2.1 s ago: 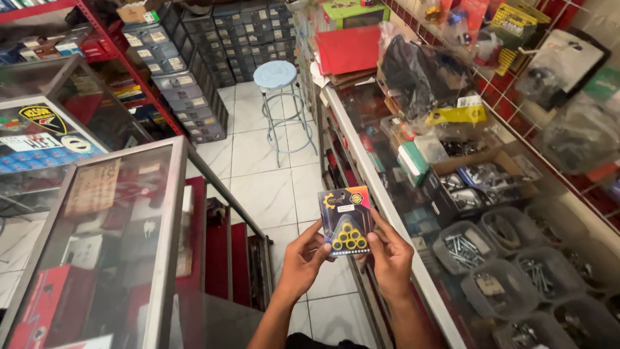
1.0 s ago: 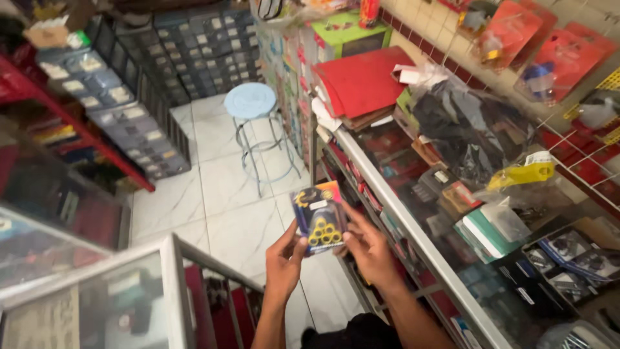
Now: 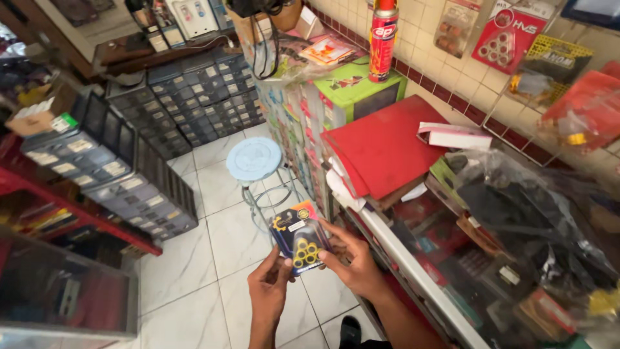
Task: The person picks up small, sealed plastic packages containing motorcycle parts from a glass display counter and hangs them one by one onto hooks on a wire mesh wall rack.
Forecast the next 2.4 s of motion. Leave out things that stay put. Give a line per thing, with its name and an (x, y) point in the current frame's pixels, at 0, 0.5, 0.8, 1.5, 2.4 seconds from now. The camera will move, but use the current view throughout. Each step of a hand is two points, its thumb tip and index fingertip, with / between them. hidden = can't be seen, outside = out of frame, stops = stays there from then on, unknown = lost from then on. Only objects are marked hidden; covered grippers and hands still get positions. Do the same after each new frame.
blister pack of yellow rollers: (299, 238) (327, 185) (336, 150) (330, 92) hidden
left hand: (290, 261)/(281, 242) (313, 205)/(309, 188) (321, 168)/(321, 154) (322, 97)/(324, 84) outside
right hand: (321, 257)/(320, 222) (341, 198)/(347, 170) (345, 163)/(357, 139) (346, 94)/(351, 88) outside

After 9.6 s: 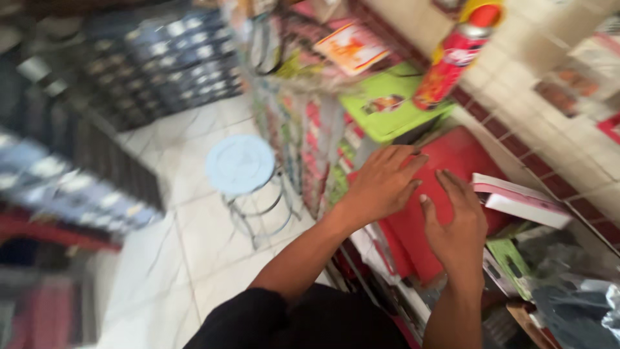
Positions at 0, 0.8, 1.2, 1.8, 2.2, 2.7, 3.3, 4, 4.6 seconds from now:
left hand: (417, 185)/(426, 157) (352, 305)/(345, 276) outside outside outside outside outside unknown
right hand: (425, 199)/(440, 172) (376, 302)/(372, 272) outside outside outside outside outside unknown

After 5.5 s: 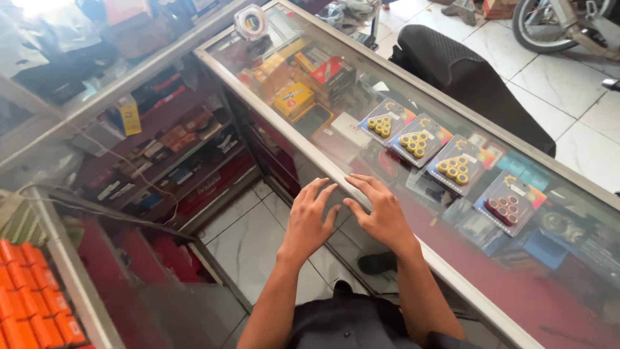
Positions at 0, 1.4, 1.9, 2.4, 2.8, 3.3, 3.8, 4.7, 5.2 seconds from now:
blister pack of yellow rollers: (386, 121) (386, 121) (411, 135) (415, 140) (412, 143) (406, 156) (406, 159) (437, 291) outside
left hand: (337, 209)/(335, 185) (384, 156)/(403, 130) (390, 145)/(395, 133) (404, 136)/(402, 108) (406, 133)/(409, 112) (398, 127)/(397, 134) (402, 132)/(402, 141) (414, 266)/(450, 255) outside
right hand: (348, 203)/(348, 178) (369, 153)/(383, 139) (381, 153)/(396, 140) (393, 145)/(411, 139) (404, 150)/(419, 144) (402, 151)/(414, 139) (406, 150)/(409, 146) (425, 310)/(472, 327) outside

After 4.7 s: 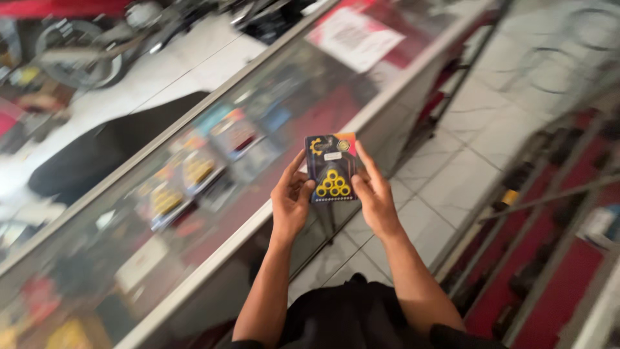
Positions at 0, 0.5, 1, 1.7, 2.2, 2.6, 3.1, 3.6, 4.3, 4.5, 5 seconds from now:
blister pack of yellow rollers: (331, 168) (474, 191) (544, 185) (570, 153) (606, 93) outside outside outside outside outside outside
left hand: (315, 182)/(305, 150) (444, 198)/(448, 166) (504, 183)/(528, 151) (534, 149)/(558, 122) (571, 98)/(588, 71) outside outside outside outside outside outside
right hand: (354, 175)/(361, 142) (495, 211)/(514, 183) (556, 208)/(592, 188) (576, 178)/(618, 161) (619, 110)/outside outside outside outside outside outside outside

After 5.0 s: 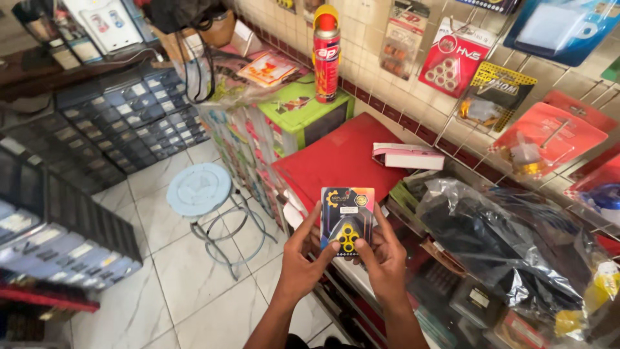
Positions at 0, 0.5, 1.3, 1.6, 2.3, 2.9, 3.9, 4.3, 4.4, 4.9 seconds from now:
blister pack of yellow rollers: (347, 221) (321, 171) (285, 113) (288, 109) (332, 112) (328, 78) outside outside outside outside
left hand: (338, 245)/(317, 203) (312, 195)/(297, 153) (271, 132)/(280, 109) (281, 127)/(285, 111) (319, 130)/(325, 104) (321, 70)/(328, 63) outside outside outside outside
right hand: (357, 240)/(374, 204) (328, 192)/(351, 161) (289, 139)/(311, 102) (294, 130)/(316, 91) (339, 140)/(365, 110) (332, 104)/(348, 83) outside outside outside outside

